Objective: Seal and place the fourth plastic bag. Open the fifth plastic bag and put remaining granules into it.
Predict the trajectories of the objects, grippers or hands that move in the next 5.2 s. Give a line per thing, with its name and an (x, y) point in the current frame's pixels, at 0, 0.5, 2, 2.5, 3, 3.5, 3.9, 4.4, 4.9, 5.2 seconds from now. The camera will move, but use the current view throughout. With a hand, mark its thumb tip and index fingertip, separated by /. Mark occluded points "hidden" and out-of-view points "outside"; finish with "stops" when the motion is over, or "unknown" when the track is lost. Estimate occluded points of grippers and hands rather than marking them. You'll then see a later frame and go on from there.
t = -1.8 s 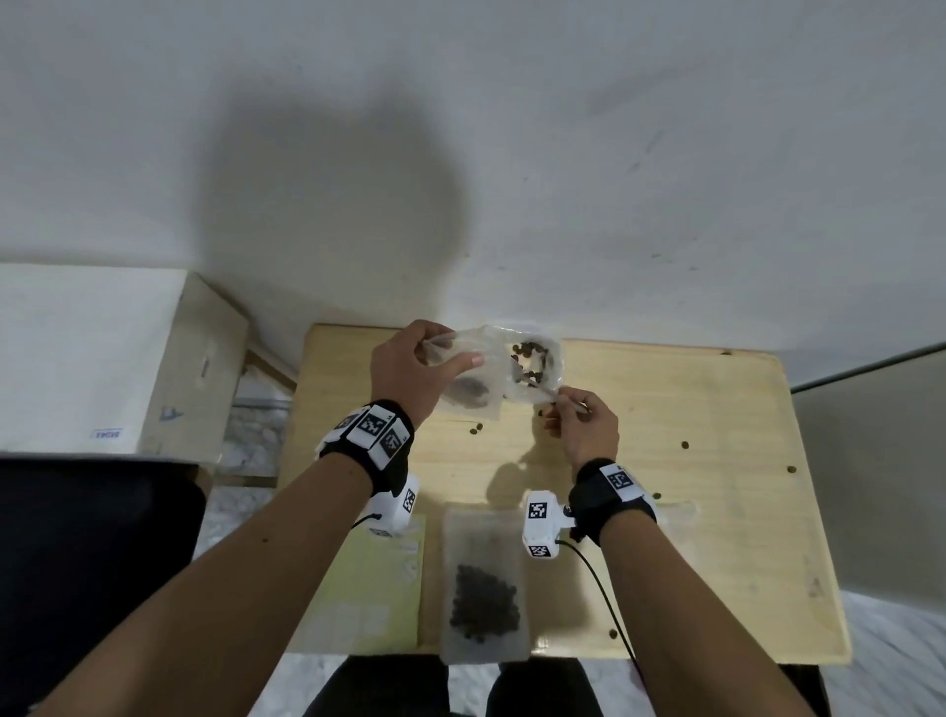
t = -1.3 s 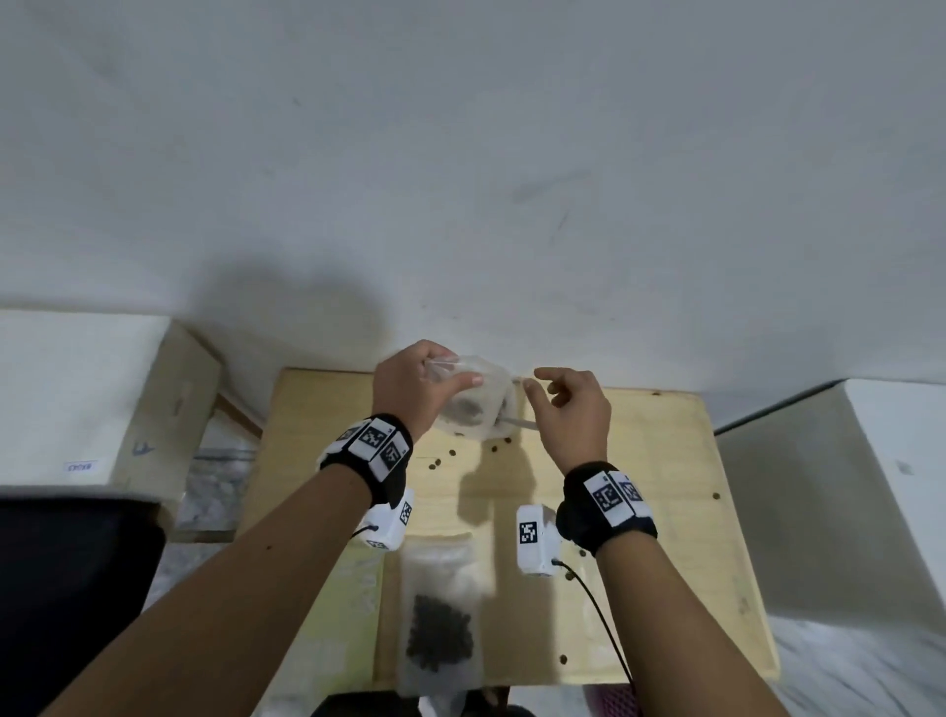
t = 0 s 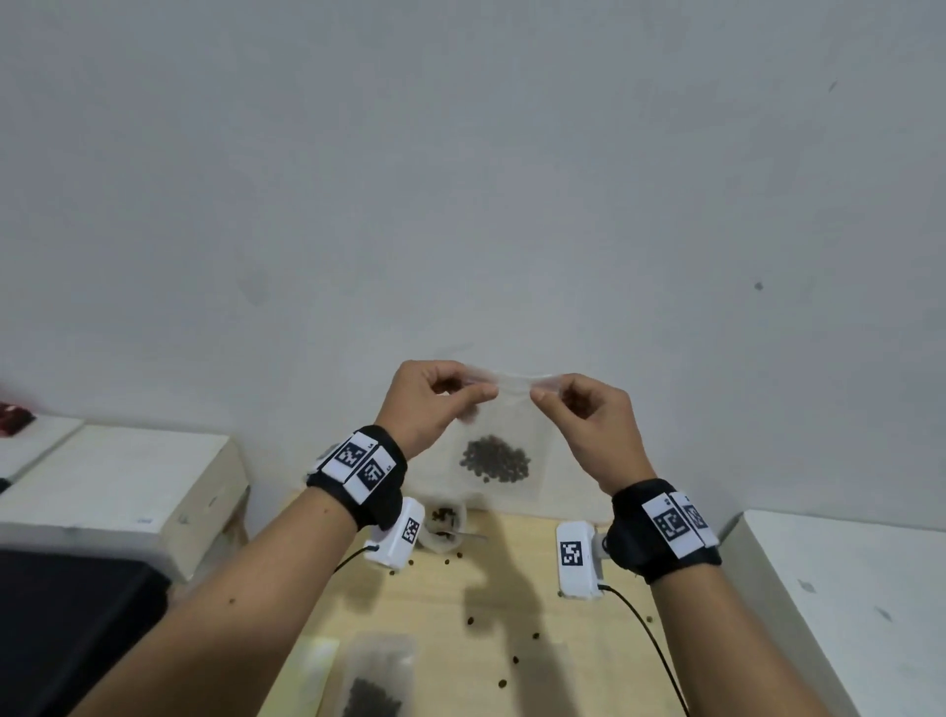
clear zip bag with dark granules: (498, 441) (506, 442) (367, 697) (375, 691) stops
clear zip bag: (547, 686) (547, 686) (547, 686) (547, 686) (541, 696) (556, 651) (558, 621) (539, 492) (512, 405) (491, 435)
left hand: (490, 390)/(489, 383) (500, 389)/(499, 379) (351, 700)/(340, 684) (383, 639)/(371, 623) (506, 636)/(495, 659) (523, 618)/(519, 613) (531, 593)/(524, 585) (510, 470)/(508, 468) (492, 411)/(492, 398) (503, 455)/(475, 419)
right hand: (537, 390)/(537, 397) (527, 388)/(528, 384) (384, 692)/(405, 704) (461, 671)/(470, 681) (547, 659)/(572, 651) (569, 626)/(576, 605) (580, 593)/(579, 583) (565, 469)/(569, 464) (527, 405)/(532, 390) (502, 437)/(507, 417)

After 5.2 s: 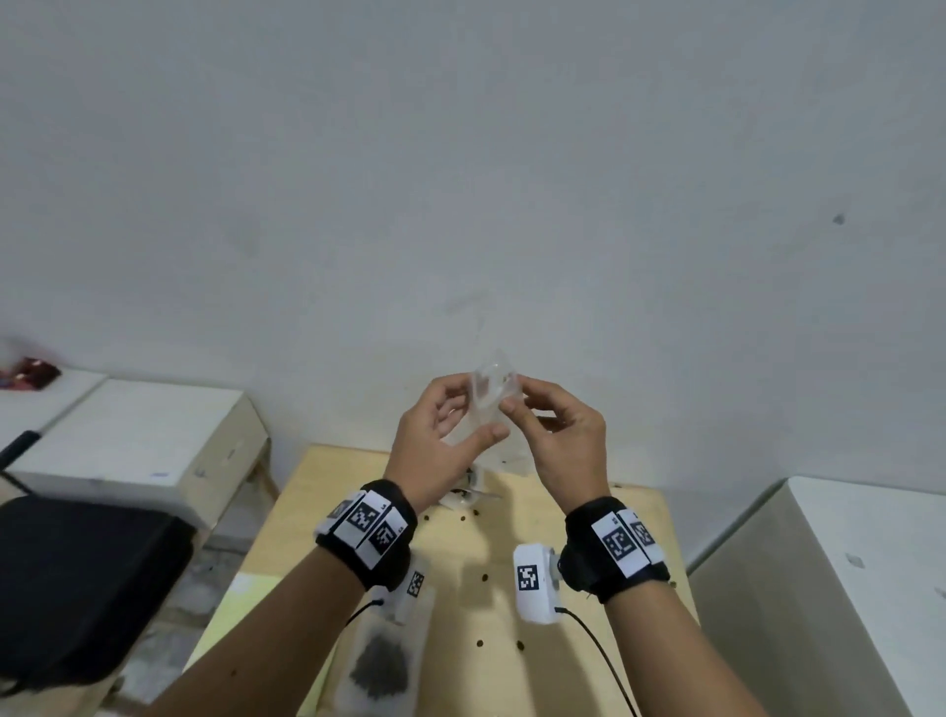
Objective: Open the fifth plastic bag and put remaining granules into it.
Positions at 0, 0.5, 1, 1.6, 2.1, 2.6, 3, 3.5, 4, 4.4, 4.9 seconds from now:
clear zip bag: (495, 402) (440, 441) (436, 452) (436, 496) (436, 483) (438, 492) (434, 496) (437, 493) stops
metal spoon: (479, 494) (479, 494) (479, 494) (479, 494) (479, 494) (482, 490) (485, 473) (487, 466) (472, 498) (491, 498) (495, 486)
crumpled wide-mouthed plastic granule bag: (463, 486) (463, 486) (463, 486) (463, 486) (463, 486) (463, 486) (463, 486) (464, 464) (457, 459) (464, 453) (465, 440)
left hand: (507, 425)/(479, 384) (432, 431)/(416, 414) (430, 444)/(420, 429) (433, 487)/(422, 476) (446, 469)/(431, 471) (450, 473)/(441, 472) (444, 474)/(437, 463) (444, 476)/(435, 462) (446, 476)/(438, 459) (451, 475)/(446, 459) (448, 476)/(445, 462)
right hand: (508, 403)/(514, 381) (456, 482)/(459, 473) (441, 496)/(447, 495) (434, 541)/(445, 534) (474, 516)/(483, 510) (485, 495)/(488, 490) (501, 483)/(504, 479) (504, 476)/(503, 475) (484, 507)/(481, 508) (515, 509)/(513, 509) (524, 503)/(520, 499)

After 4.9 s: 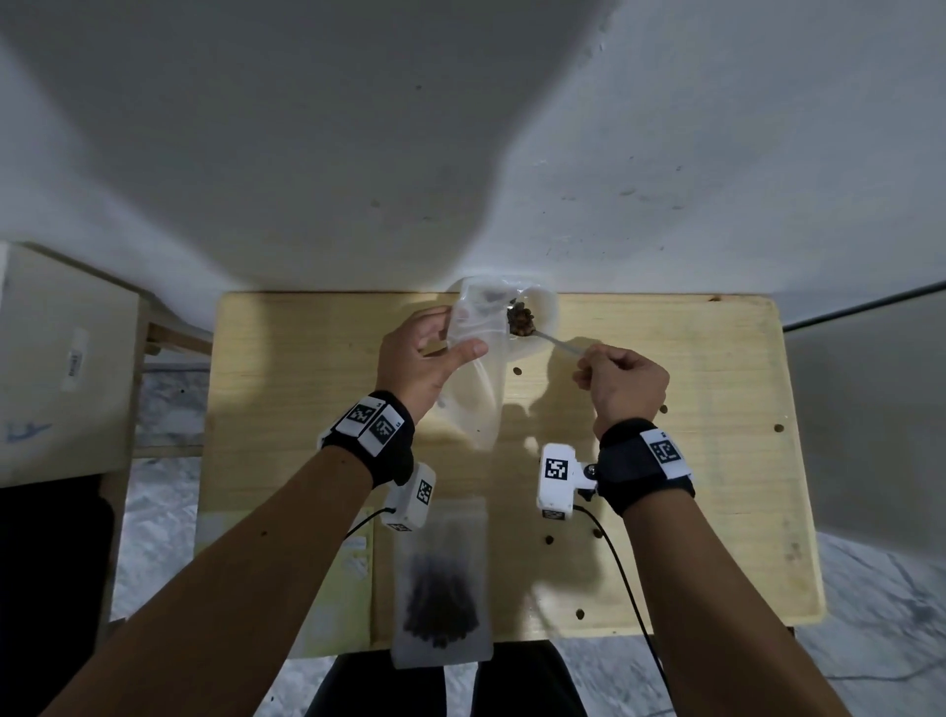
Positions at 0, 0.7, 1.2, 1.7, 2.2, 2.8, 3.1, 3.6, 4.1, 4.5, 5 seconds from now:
metal spoon: (550, 339) (557, 340) (581, 337) (560, 320) (591, 300) (588, 302) (578, 316) (557, 332) (565, 320) (547, 334) (563, 341)
crumpled wide-mouthed plastic granule bag: (517, 312) (517, 312) (517, 312) (517, 312) (517, 312) (531, 321) (532, 331) stops
left hand: (481, 344)/(468, 316) (491, 352)/(470, 316) (498, 353)/(465, 309) (504, 357)/(469, 304) (497, 350)/(469, 306) (481, 364)/(470, 329) (488, 365)/(476, 328) (486, 363)/(474, 327) stops
right hand: (596, 357)/(591, 354) (601, 364)/(599, 359) (635, 364)/(634, 358) (620, 324)/(614, 325) (659, 314)/(652, 308) (621, 327)/(613, 326) (616, 337)/(606, 336) (597, 341)/(590, 341) (602, 335)/(596, 335) (585, 348)/(575, 343) (613, 351)/(602, 348)

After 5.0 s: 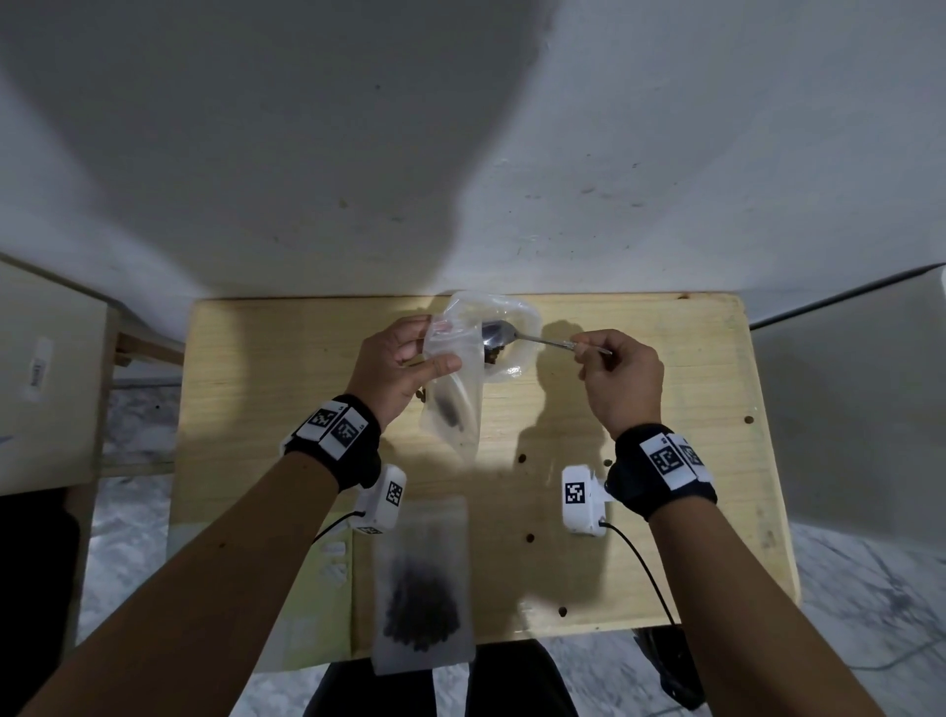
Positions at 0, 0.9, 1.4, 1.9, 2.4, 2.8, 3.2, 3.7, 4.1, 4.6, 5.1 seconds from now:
clear zip bag: (454, 389) (458, 391) (454, 386) (462, 381) (471, 371) (472, 368) (465, 363) (459, 381) stops
metal spoon: (538, 340) (535, 350) (521, 359) (553, 351) (564, 320) (519, 316) (585, 290) (565, 308) (569, 305) (546, 310) (534, 329)
crumpled wide-mouthed plastic granule bag: (500, 333) (507, 333) (502, 334) (505, 319) (505, 319) (505, 319) (505, 319) (514, 319) (513, 316) (507, 324) (505, 327)
left hand: (454, 364)/(444, 328) (467, 360)/(458, 329) (460, 358)/(450, 327) (466, 359)/(453, 323) (485, 359)/(459, 319) (479, 357)/(451, 323) (473, 352)/(444, 319) (458, 361)/(446, 330) stops
right hand: (586, 348)/(575, 345) (575, 355)/(566, 352) (558, 369)/(549, 368) (605, 365)/(597, 364) (631, 328)/(620, 332) (574, 309)/(561, 311) (645, 307)/(636, 305) (602, 331)/(594, 330) (604, 337)/(588, 326) (592, 328)/(579, 327) (576, 342)/(568, 338)

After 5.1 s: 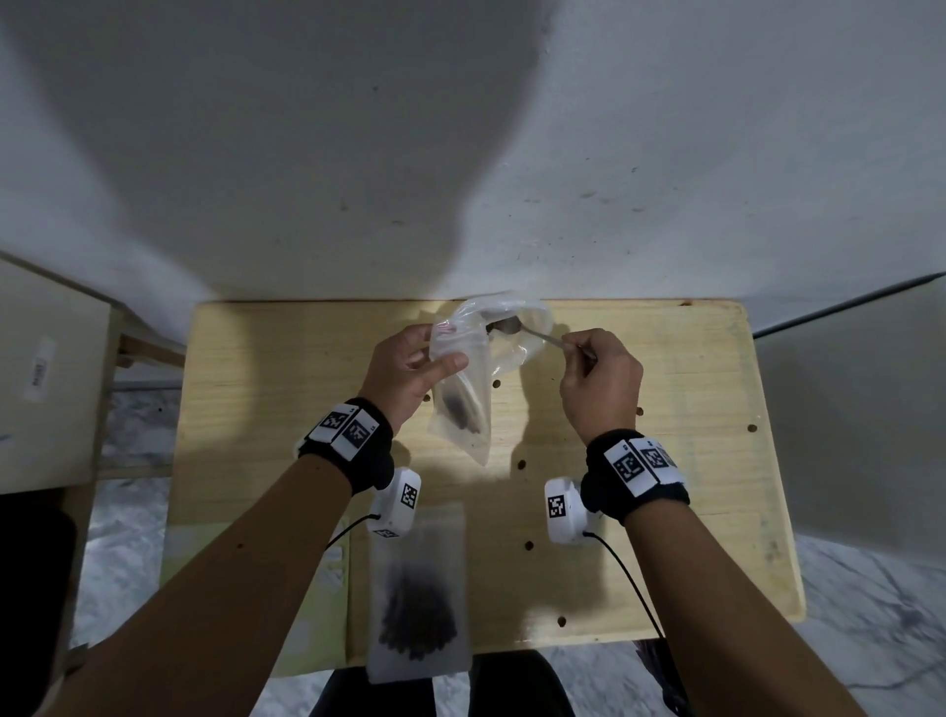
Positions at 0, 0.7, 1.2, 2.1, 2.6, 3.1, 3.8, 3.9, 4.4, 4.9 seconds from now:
clear zip bag: (461, 392) (458, 379) (469, 373) (469, 381) (471, 386) (463, 384) (466, 381) (465, 379) (471, 376) (475, 377)
metal spoon: (535, 334) (551, 323) (546, 336) (560, 339) (542, 344) (538, 327) (532, 342) (528, 346) (540, 359) (545, 356)
crumpled wide-mouthed plastic granule bag: (506, 331) (507, 322) (518, 326) (521, 331) stops
left hand: (461, 360)/(452, 335) (456, 352)/(447, 323) (467, 350)/(457, 321) (471, 356)/(463, 325) (477, 361)/(472, 330) (464, 360)/(458, 331) (468, 353)/(462, 328) (467, 351)/(462, 325) (470, 345)/(463, 321) (476, 346)/(468, 322)
right hand: (577, 347)/(569, 343) (596, 328)/(586, 322) (587, 342)/(575, 339) (610, 354)/(599, 351) (573, 336)/(559, 336) (578, 329)/(568, 326) (563, 348)/(554, 343) (558, 351)/(550, 347) (582, 358)/(566, 355) (585, 356)/(570, 353)

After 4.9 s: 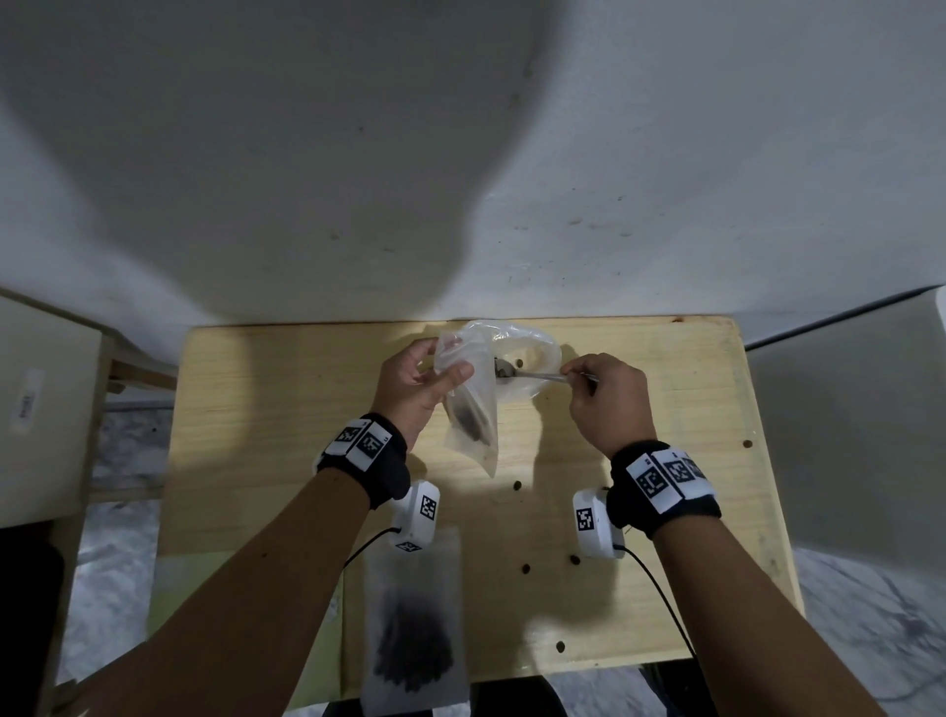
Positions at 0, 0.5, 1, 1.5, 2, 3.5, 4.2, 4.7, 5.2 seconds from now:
metal spoon: (538, 375) (538, 377) (548, 364) (547, 371) (562, 365) (554, 328) (508, 362) (543, 351) (552, 352)
right hand: (578, 376)/(563, 373) (575, 384)/(562, 383) (598, 378)/(586, 376) (595, 382)/(584, 382) (621, 374)/(605, 372) (591, 360)/(574, 338) (549, 396)/(521, 366) (589, 390)/(566, 363) (583, 394)/(571, 370)

